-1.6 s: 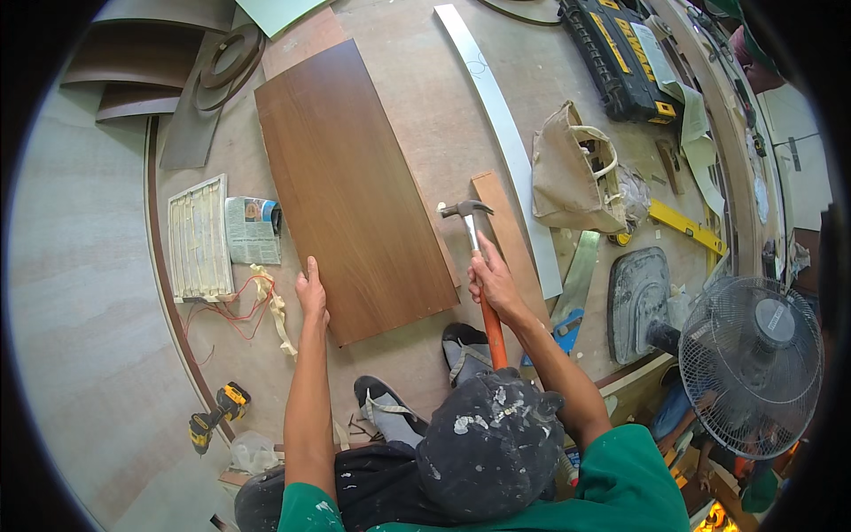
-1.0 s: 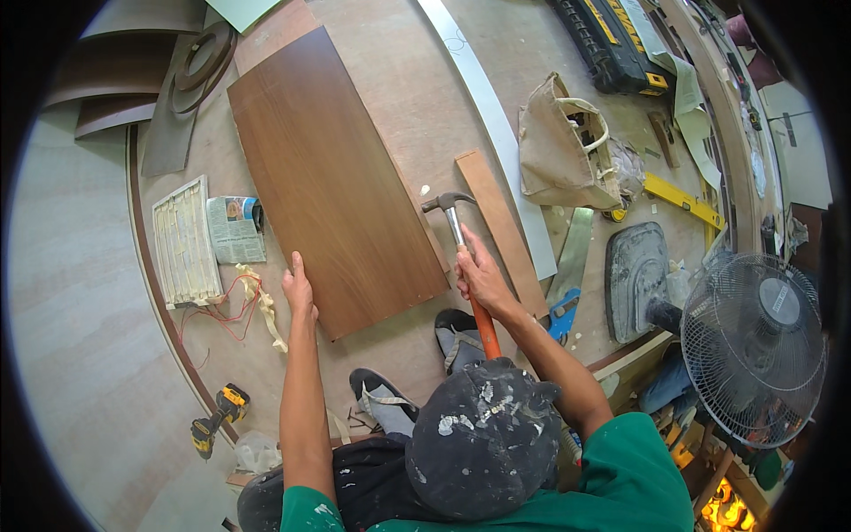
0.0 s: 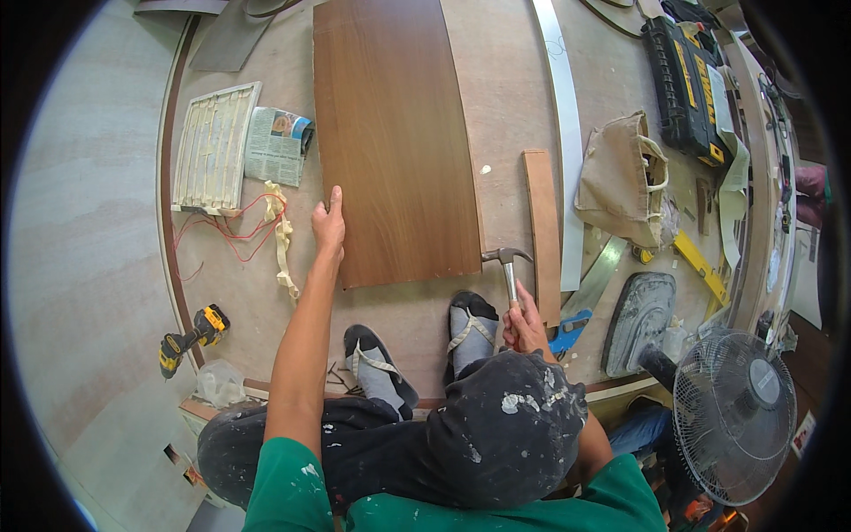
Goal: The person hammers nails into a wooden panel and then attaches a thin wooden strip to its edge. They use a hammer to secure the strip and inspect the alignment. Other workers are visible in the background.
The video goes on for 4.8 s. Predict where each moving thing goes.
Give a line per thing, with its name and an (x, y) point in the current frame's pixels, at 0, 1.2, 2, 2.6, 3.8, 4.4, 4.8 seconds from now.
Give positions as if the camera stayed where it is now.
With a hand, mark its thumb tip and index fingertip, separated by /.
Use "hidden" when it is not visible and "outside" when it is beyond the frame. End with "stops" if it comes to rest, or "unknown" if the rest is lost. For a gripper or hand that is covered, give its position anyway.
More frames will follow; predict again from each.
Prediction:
brown laminated wooden panel: (396, 144) (384, 130) (374, 132) (379, 129) (376, 108) (374, 94) (373, 94)
claw hammer with orange handle: (515, 306) (348, 237) (336, 254) (338, 237) (333, 192) (329, 179) (328, 170)
left hand: (338, 187)/(338, 202) (352, 275)/(374, 272) (397, 268)/(400, 269) (396, 268)/(399, 269) (406, 271)/(407, 273) (408, 275)/(409, 276) (404, 281)/(408, 276)
right hand: (513, 307)/(519, 282) (351, 250)/(322, 236) (334, 271)/(328, 269) (331, 255)/(335, 255) (327, 217)/(333, 210) (326, 205)/(333, 197) (325, 191)/(331, 187)

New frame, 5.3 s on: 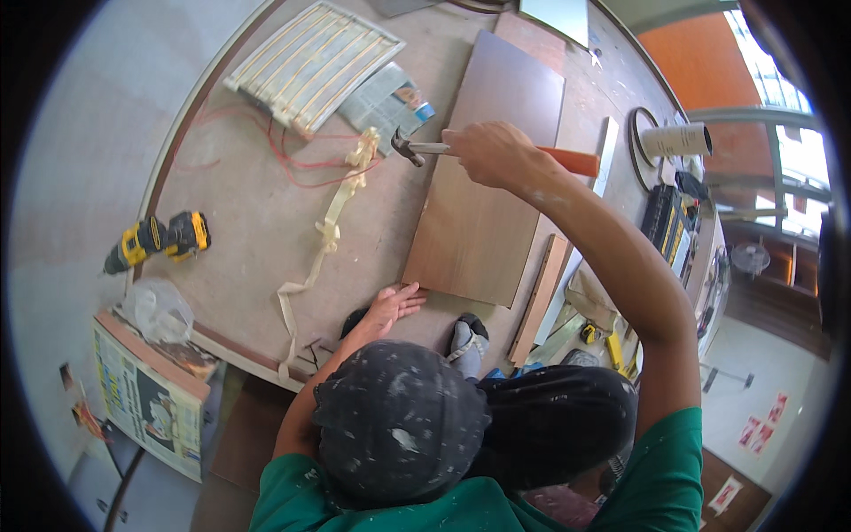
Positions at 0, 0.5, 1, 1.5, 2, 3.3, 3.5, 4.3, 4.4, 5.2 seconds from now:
brown laminated wooden panel: (481, 193) (485, 171) (474, 174) (469, 183) (477, 182) (502, 148) (525, 135) (546, 153) (545, 154) (574, 146)
claw hammer with orange handle: (485, 153) (551, 187) (554, 178) (538, 182) (448, 187) (538, 222) (516, 228) (578, 221) (607, 197) (539, 163)
left hand: (415, 285)/(421, 288) (401, 259)/(395, 254) (395, 261)/(392, 249) (391, 289)/(385, 275) (407, 276)/(399, 269) (424, 257)/(383, 247) (427, 245)/(390, 226) (444, 270)/(462, 197) (448, 274)/(466, 202) (473, 263)/(463, 214)
right hand: (462, 158)/(470, 160) (539, 168)/(539, 178) (548, 152)/(544, 161) (524, 163)/(523, 170) (432, 213)/(432, 210) (534, 209)/(529, 209) (509, 209)/(506, 208) (582, 192)/(567, 190) (608, 168)/(593, 166) (520, 153)/(538, 151)

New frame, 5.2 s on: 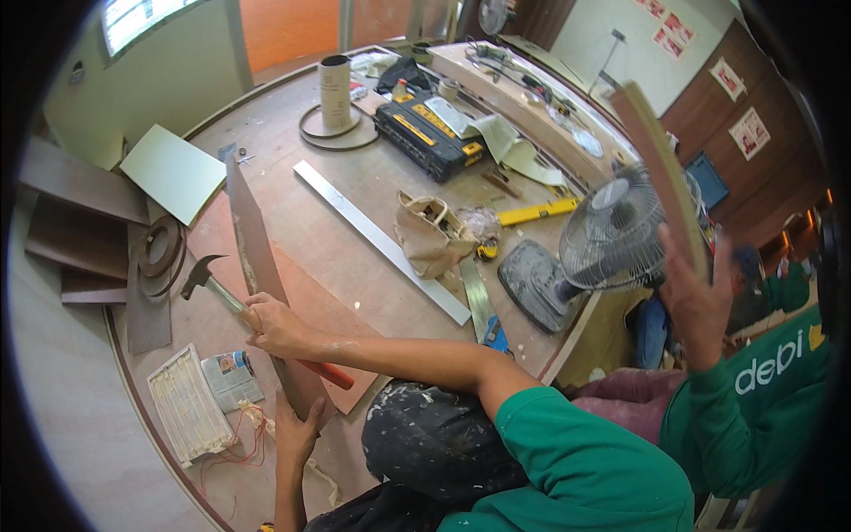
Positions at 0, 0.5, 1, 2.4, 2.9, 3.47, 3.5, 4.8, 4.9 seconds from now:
brown laminated wooden panel: (263, 279) (270, 326) (254, 345) (265, 334) (265, 332) (264, 324) (264, 323) (263, 311) (265, 313)
claw hammer with orange handle: (263, 327) (317, 312) (322, 367) (340, 361) (334, 336) (328, 310) (326, 306) (297, 284) (294, 284)
left hand: (324, 401)/(297, 384) (313, 396)/(281, 375) (306, 408)/(284, 400) (328, 413)/(291, 396) (331, 416)/(291, 397) (331, 418)/(292, 398) (331, 418)/(291, 397) (292, 357)/(258, 339) (288, 359)/(255, 339)
right hand: (251, 344)/(255, 325) (306, 333)/(317, 319) (323, 386)/(323, 366) (342, 374)/(340, 359) (333, 352)/(331, 336) (324, 322)/(329, 308) (321, 319)/(329, 304) (288, 294)/(300, 284) (288, 294)/(299, 284)

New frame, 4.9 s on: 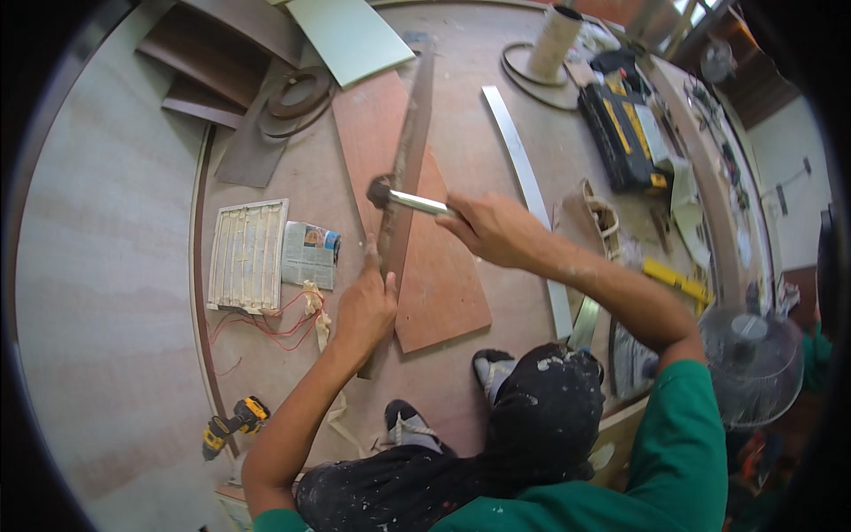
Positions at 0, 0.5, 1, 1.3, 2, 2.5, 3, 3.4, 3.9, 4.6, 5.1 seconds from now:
brown laminated wooden panel: (398, 219) (399, 219) (398, 212) (399, 209) (397, 211) (407, 189) (408, 191) (412, 179) (414, 178) stops
claw hammer with orange handle: (455, 214) (458, 212) (461, 163) (457, 154) (462, 127) (458, 112) (462, 85) (461, 72) (465, 62) (461, 40) (463, 41)
left hand: (394, 279)/(370, 239) (382, 276)/(363, 239) (379, 277)/(361, 239) (381, 276)/(362, 240) (381, 277)/(359, 240) (398, 196)/(390, 145) (401, 162)/(391, 122) (409, 163)/(400, 121) stops
right hand: (444, 220)/(459, 216) (445, 221)/(464, 220) (446, 168)/(466, 171) (445, 158)/(462, 161) (450, 128)/(469, 134) (445, 113)/(462, 121) (449, 88)/(470, 99) (452, 76)/(467, 85) (453, 63)/(466, 72) (450, 44)/(460, 51) (455, 43)/(467, 50)

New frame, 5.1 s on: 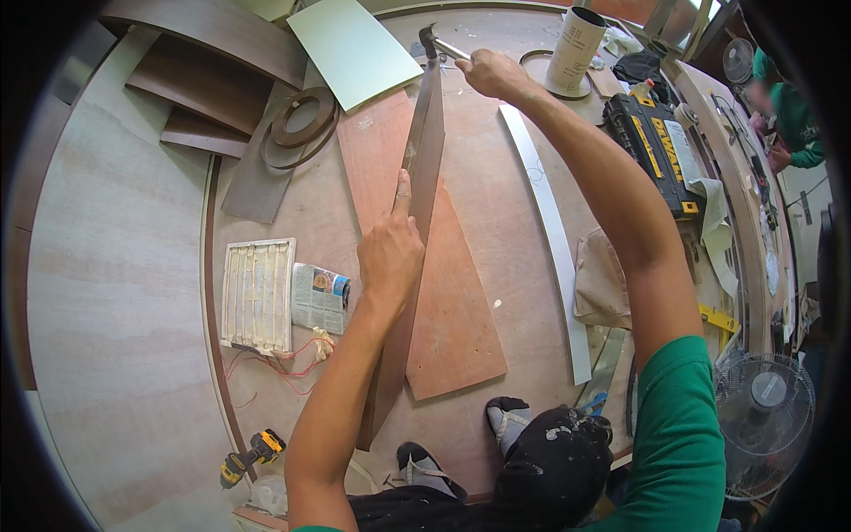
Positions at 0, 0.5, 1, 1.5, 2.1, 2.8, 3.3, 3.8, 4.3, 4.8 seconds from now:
brown laminated wooden panel: (422, 229) (423, 229) (419, 230) (420, 223) (419, 224) (389, 247) (363, 245) (399, 277) (422, 274) (420, 280)
claw hammer with orange handle: (469, 61) (477, 87) (473, 102) (481, 121) (478, 157) (534, 303) (530, 315) stops
left hand: (411, 223)/(398, 173) (413, 224)/(400, 174) (413, 223)/(400, 173) (412, 223)/(399, 176) (414, 222)/(376, 183) (375, 228)/(345, 206) (316, 216)/(317, 224) (331, 245)/(344, 252) (364, 265)/(362, 263) (355, 272)/(366, 280)
right hand: (460, 64)/(475, 70) (464, 87)/(479, 94) (463, 108)/(483, 117) (465, 127)/(489, 135) (464, 163)/(490, 167) (530, 309)/(537, 291) (526, 325)/(536, 303) (465, 319)/(460, 321) (477, 319)/(490, 298) (478, 327)/(489, 314)

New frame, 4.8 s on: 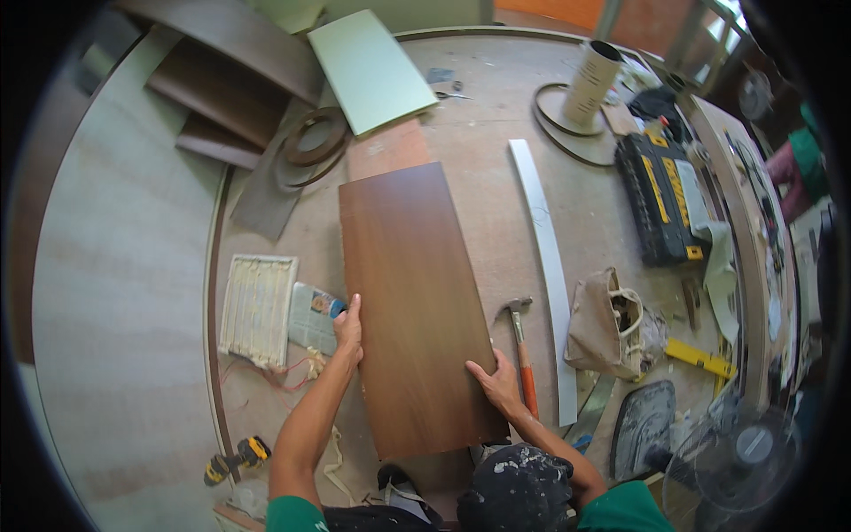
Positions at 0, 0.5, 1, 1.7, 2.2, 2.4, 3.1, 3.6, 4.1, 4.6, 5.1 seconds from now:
brown laminated wooden panel: (418, 309) (360, 291) (240, 276) (463, 270) (670, 189) (677, 217) (648, 267) (640, 274) (648, 263) stops
left hand: (355, 294)/(365, 303) (278, 313)/(302, 319) (167, 345)/(194, 303) (353, 282)/(421, 260) (451, 316)/(429, 263) (449, 335)/(429, 278) unknown
right hand: (469, 362)/(482, 348) (441, 353)/(448, 330) (385, 370)/(390, 319) (550, 412)/(586, 379) (710, 214)/(727, 207) (712, 235)/(726, 231) (684, 300)/(693, 304) (680, 298)/(694, 302) (647, 311)/(661, 304) (638, 403)/(661, 387) (590, 410)/(638, 385)

